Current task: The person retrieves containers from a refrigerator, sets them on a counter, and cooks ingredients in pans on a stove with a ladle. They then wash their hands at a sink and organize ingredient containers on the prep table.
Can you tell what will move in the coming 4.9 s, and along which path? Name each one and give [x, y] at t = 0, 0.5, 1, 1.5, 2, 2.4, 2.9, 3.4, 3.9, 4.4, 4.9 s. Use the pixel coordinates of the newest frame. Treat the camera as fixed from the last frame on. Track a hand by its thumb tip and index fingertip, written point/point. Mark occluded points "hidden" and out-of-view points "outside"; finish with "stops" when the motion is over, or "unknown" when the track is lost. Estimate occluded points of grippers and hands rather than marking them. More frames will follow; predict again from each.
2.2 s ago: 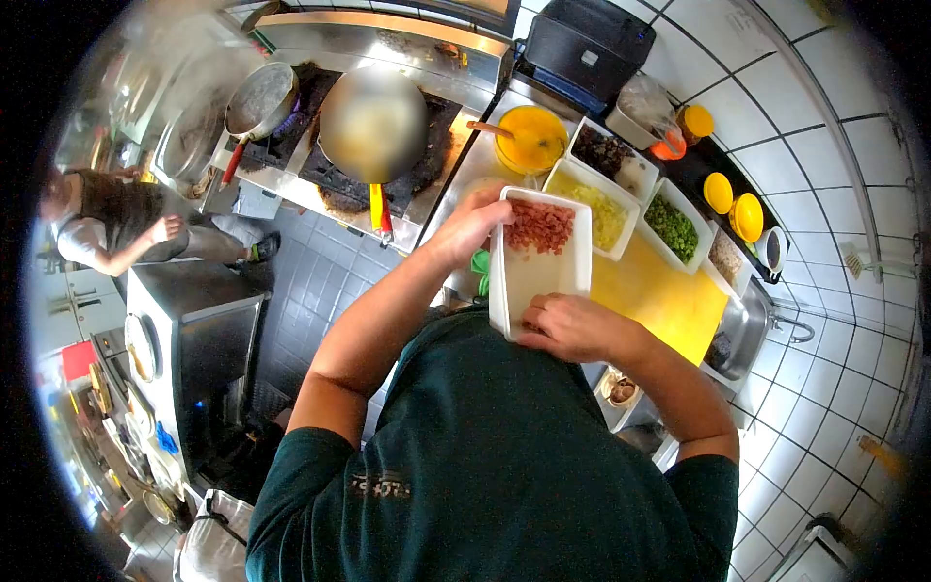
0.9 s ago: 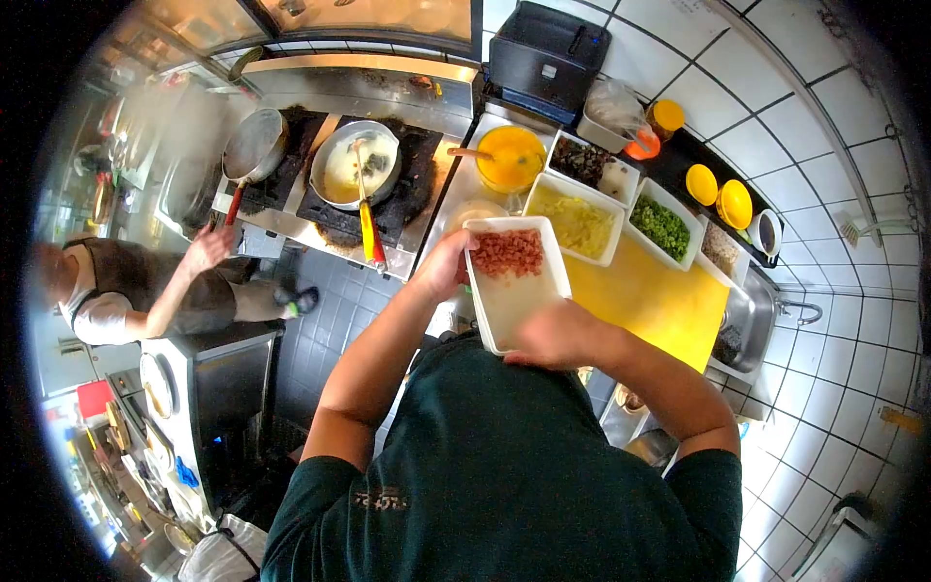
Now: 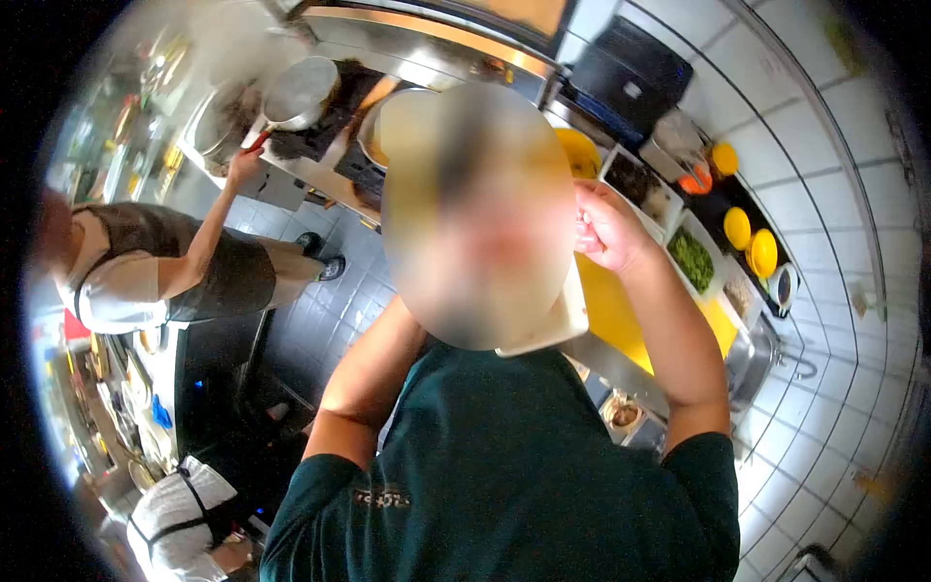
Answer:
white tub of diced red meat: [535, 303] [370, 291] [354, 291] [538, 273] [682, 343] [678, 305] [679, 287] stops
metal ladle with yellow handle: [417, 175] [417, 175] [417, 175] [417, 175] [417, 175] [417, 175] [417, 175] [405, 176] [386, 164] [381, 187] [473, 192]
left hand: [474, 233]/[491, 215] [309, 303]/[314, 266] [291, 311]/[300, 281] [473, 260]/[487, 238] [651, 336]/[644, 328] [545, 286]/[541, 271] [397, 223]/[419, 189] [401, 220]/[401, 213] [385, 212]/[392, 193] [377, 264]/[384, 245] [453, 263]/[472, 249]
right hand: [561, 179]/[581, 211] [418, 73]/[412, 79] [393, 131]/[396, 79] [646, 248]/[642, 240] [680, 378]/[685, 366] [696, 327]/[688, 329] [703, 316]/[693, 312] [672, 352]/[676, 352] [666, 336]/[674, 338] [664, 342]/[665, 339] [679, 345]/[687, 346]

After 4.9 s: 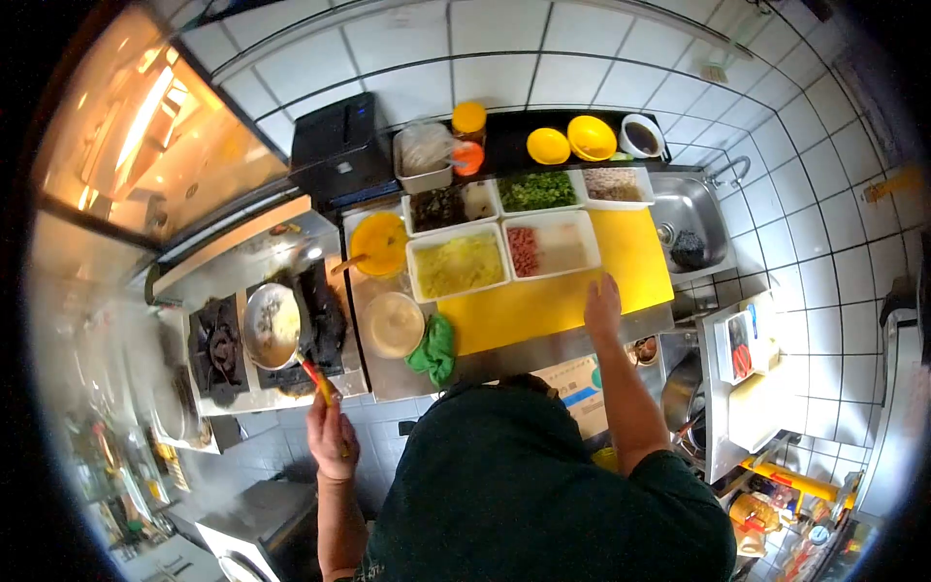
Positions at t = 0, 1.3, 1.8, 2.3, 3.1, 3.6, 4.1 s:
metal ladle with yellow handle: [304, 359] [645, 207] [630, 193] [614, 195] [284, 384] [290, 376] [448, 324]
left hand: [336, 410]/[335, 394] [634, 245]/[643, 229] [629, 206]/[630, 195] [602, 195]/[603, 195] [330, 424]/[319, 407] [330, 436]/[322, 421] [433, 388]/[438, 370]
right hand: [592, 282]/[603, 273] [634, 227]/[642, 201] [637, 226]/[643, 201] [633, 234]/[641, 210] [576, 313]/[579, 281] [537, 358]/[550, 328] [580, 406]/[602, 383]

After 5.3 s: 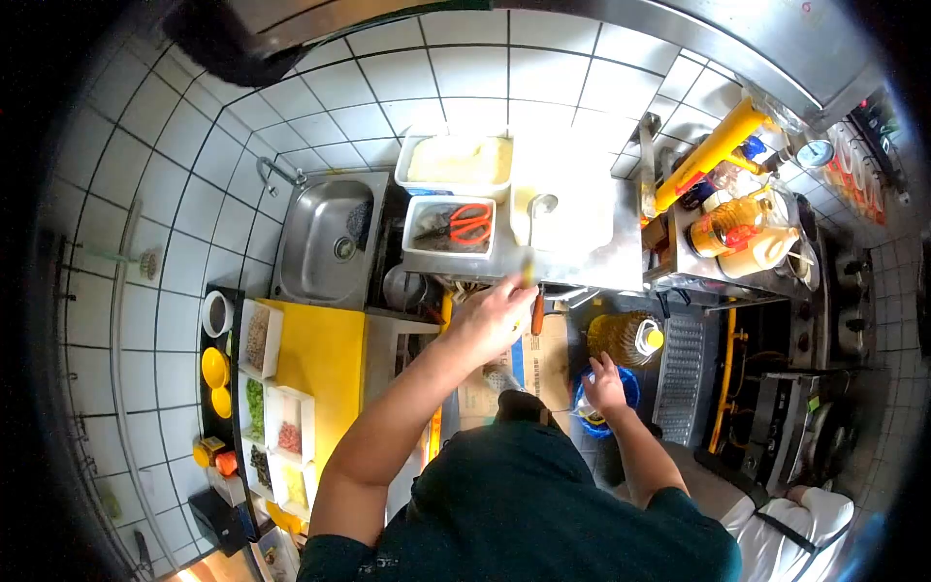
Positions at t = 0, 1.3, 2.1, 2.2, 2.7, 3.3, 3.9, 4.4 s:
metal ladle with yellow handle: [529, 255] [311, 398] outside outside outside outside outside outside
left hand: [525, 309]/[530, 290] [306, 433]/[309, 418] outside outside outside outside outside outside
right hand: [583, 380]/[592, 357] [540, 378]/[534, 361] [426, 463]/[413, 446] [429, 469]/[416, 452] [434, 464]/[421, 448] [420, 435]/[409, 418] [416, 432]/[404, 416] [424, 433]/[411, 418]

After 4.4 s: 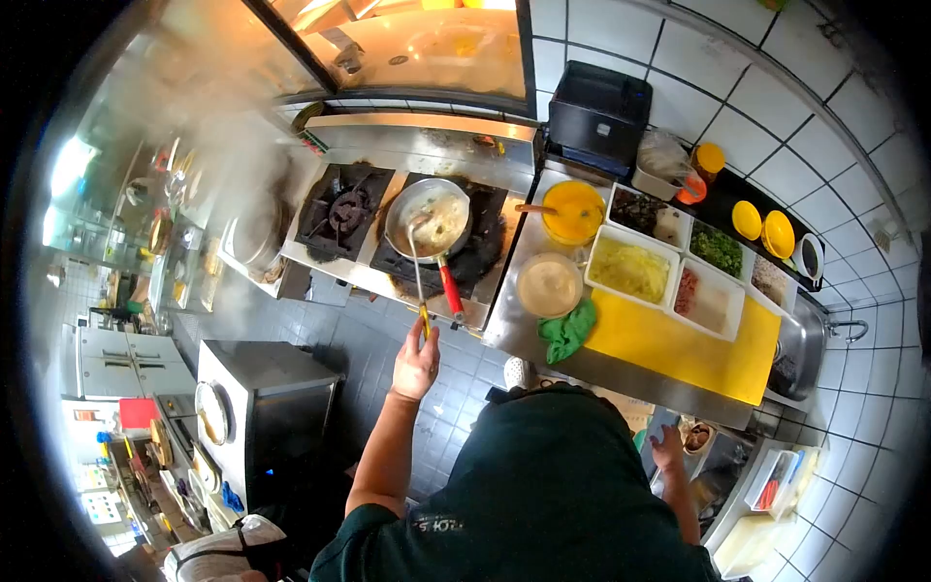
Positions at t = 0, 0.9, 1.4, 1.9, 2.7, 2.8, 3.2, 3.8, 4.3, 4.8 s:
metal ladle with yellow handle: [419, 284] [692, 273] [698, 263] [702, 247] [699, 249] [699, 248] [671, 260] [422, 271] [440, 271] [438, 264]
left hand: [433, 345]/[436, 327] [671, 324]/[683, 315] [717, 283]/[720, 275] [725, 250]/[722, 249] [716, 241]/[711, 242] [714, 241]/[710, 243] [660, 256]/[663, 257] [432, 300]/[432, 282] [469, 311]/[454, 280] [575, 229]/[574, 226]
right hand: [650, 438]/[663, 425] [659, 447]/[670, 439] [668, 446]/[677, 439] [673, 440]/[682, 432] [675, 441]/[681, 433] [676, 442]/[683, 434] [673, 440]/[681, 431] [655, 431]/[667, 420] [636, 448]/[646, 438] [653, 465]/[664, 459]

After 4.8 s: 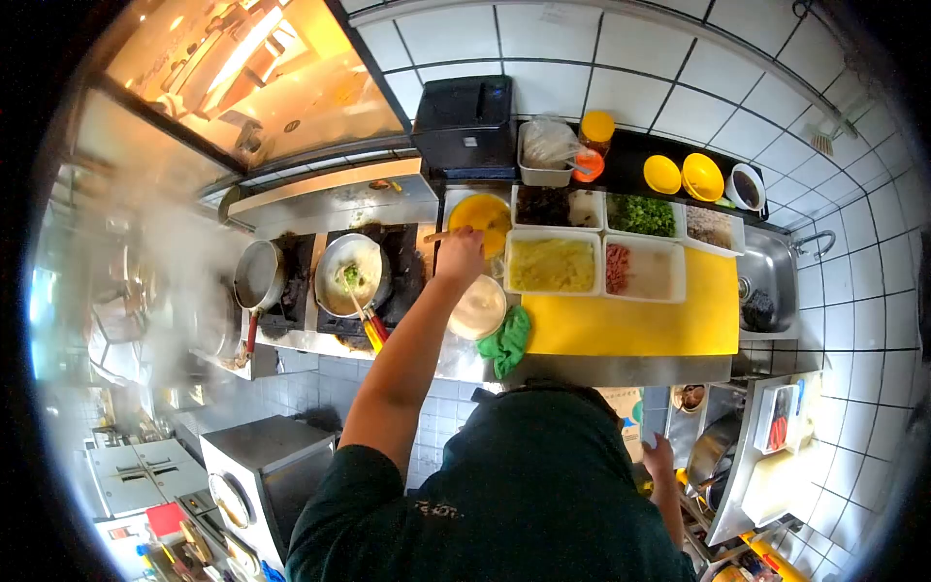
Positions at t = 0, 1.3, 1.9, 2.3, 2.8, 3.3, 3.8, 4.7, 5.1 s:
left hand: [479, 245]/[478, 242] [353, 251]/[351, 245] [463, 289]/[461, 276] [629, 335]/[629, 323] [777, 297]/[773, 297] [798, 264]/[799, 266] [792, 268]/[790, 274] [738, 302]/[736, 280] [739, 302]/[736, 279]
right hand: [641, 444]/[652, 433] [644, 439]/[652, 434] [638, 446]/[654, 436] [744, 404]/[756, 394] [811, 261]/[817, 258] [799, 266]/[793, 266] [816, 263]/[811, 257] [752, 282]/[746, 281] [737, 284]/[747, 272]

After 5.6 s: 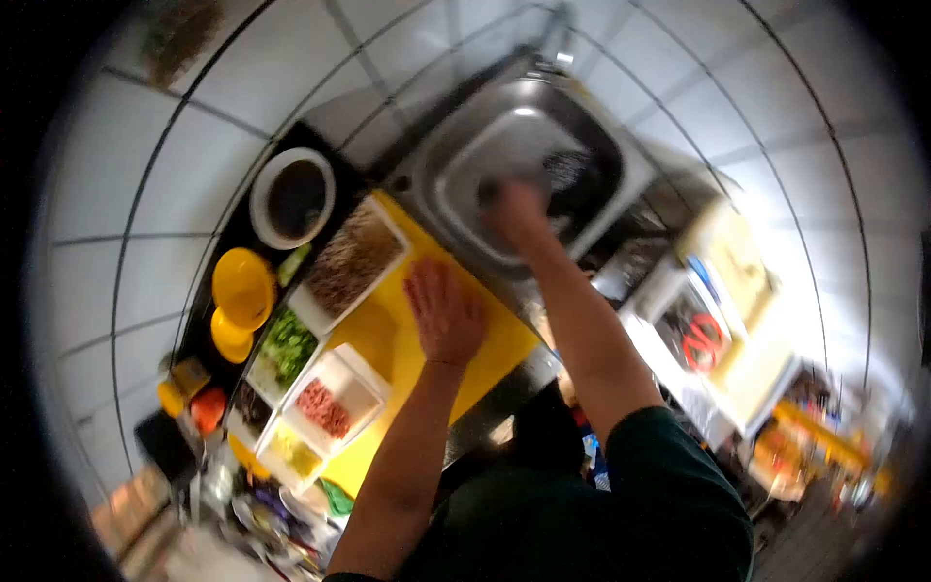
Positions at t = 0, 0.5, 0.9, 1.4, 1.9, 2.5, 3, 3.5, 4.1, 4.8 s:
white tub of minced brown food: [352, 260] [352, 260] [352, 260] [352, 260] [352, 260] [352, 260] [352, 260] [385, 227] [463, 355] [456, 393]
round metal sink strainer: [502, 196] [542, 231] [613, 441] [604, 469] [613, 469] [582, 335] [490, 189] [500, 214] [511, 243] [511, 243]
left hand: [472, 295]/[445, 263] [476, 294]/[447, 265] [452, 266]/[424, 241] [456, 268]/[432, 239] [462, 277]/[440, 255] [476, 296]/[443, 266] [475, 294]/[442, 262] [448, 422]/[374, 411] unknown
right hand: [484, 218]/[500, 189] [496, 249]/[530, 218] [588, 438]/[624, 423] [598, 467]/[615, 476] [602, 464]/[625, 469] [560, 341]/[615, 309] [468, 204]/[488, 162] [426, 210]/[434, 198] [523, 342]/[518, 318] [515, 385]/[521, 374]

